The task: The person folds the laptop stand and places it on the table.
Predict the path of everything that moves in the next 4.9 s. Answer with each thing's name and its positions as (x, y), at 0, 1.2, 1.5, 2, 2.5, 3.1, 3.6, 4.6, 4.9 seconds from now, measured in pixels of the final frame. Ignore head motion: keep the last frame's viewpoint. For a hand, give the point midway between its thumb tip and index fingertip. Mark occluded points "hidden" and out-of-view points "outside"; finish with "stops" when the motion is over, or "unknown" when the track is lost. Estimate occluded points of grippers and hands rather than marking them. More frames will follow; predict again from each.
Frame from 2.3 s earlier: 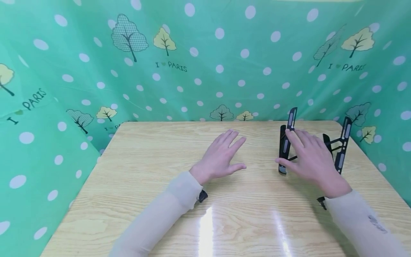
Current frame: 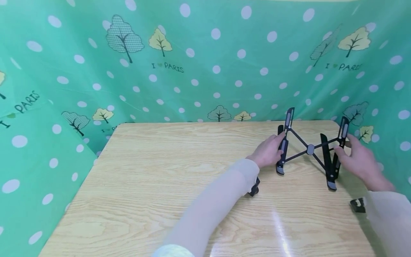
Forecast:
black folding laptop stand: (310, 150) (301, 149) (298, 150) (297, 149) (297, 149) (292, 148) (286, 147) (276, 148) (272, 147)
left hand: (284, 141) (273, 142) (271, 142) (272, 136) (272, 136) (266, 136) (260, 136) (250, 137) (247, 137)
right hand: (343, 139) (329, 140) (327, 139) (327, 140) (327, 142) (320, 140) (313, 140) (303, 139) (299, 139)

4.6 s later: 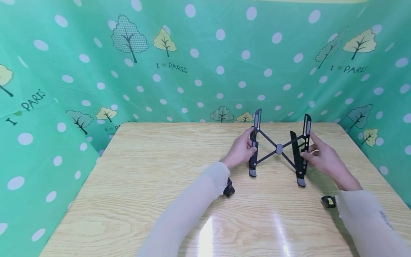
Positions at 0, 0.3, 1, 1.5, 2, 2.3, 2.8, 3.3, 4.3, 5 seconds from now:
black folding laptop stand: (279, 149) (276, 149) (268, 149) (263, 149) (259, 150) (256, 150) (251, 150) (247, 151) (239, 151) (233, 151)
left hand: (253, 138) (250, 138) (242, 139) (237, 139) (233, 140) (230, 140) (225, 141) (221, 142) (212, 143) (207, 144)
right hand: (307, 141) (303, 141) (295, 140) (289, 141) (285, 141) (281, 141) (277, 141) (272, 141) (262, 141) (256, 141)

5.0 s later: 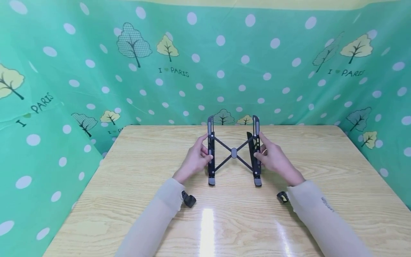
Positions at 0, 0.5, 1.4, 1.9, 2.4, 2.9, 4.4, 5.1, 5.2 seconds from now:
black folding laptop stand: (234, 153) (230, 153) (226, 153) stops
left hand: (207, 146) (203, 146) (198, 146) (198, 147) (198, 147) (200, 148) (207, 150) (211, 153) (212, 153)
right hand: (256, 143) (251, 143) (247, 144) (248, 145) (246, 145) (245, 146) (236, 149) (232, 151) (231, 151)

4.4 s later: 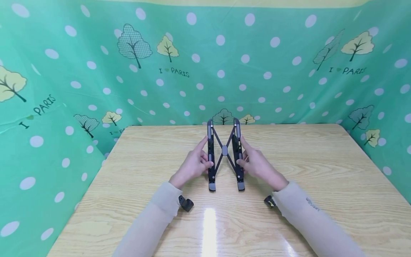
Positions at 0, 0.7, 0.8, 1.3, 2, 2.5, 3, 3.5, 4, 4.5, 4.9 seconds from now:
left hand: (208, 150) (212, 152) (213, 153) (216, 153) (218, 154) (217, 154) (218, 154) (217, 154) (216, 161) (220, 180) (218, 186)
right hand: (237, 149) (232, 151) (232, 151) (227, 152) (227, 153) (228, 152) (228, 154) (228, 156) (233, 146) (233, 134) (230, 133)

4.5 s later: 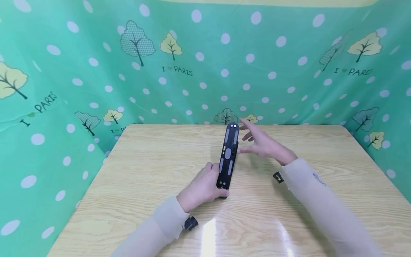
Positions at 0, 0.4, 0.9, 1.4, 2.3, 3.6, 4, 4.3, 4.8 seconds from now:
left hand: (222, 180) (220, 187) (220, 187) (217, 185) (209, 179) (202, 179) (203, 178) (202, 177) (201, 172)
right hand: (237, 134) (234, 133) (230, 135) (231, 135) (236, 137) (247, 138) (248, 137) (249, 138) (251, 142)

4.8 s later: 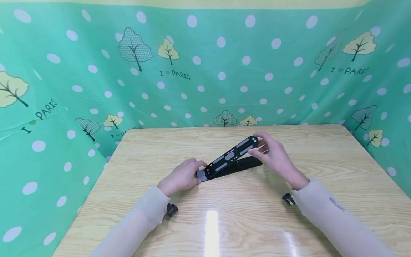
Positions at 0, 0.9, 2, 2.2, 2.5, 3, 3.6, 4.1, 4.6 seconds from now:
left hand: (200, 174) (199, 164) (202, 164) (201, 163) (202, 161) (204, 155) (205, 150) stops
right hand: (249, 143) (252, 148) (256, 147) (255, 147) (254, 152) (249, 157) (242, 163) (239, 161) (237, 163)

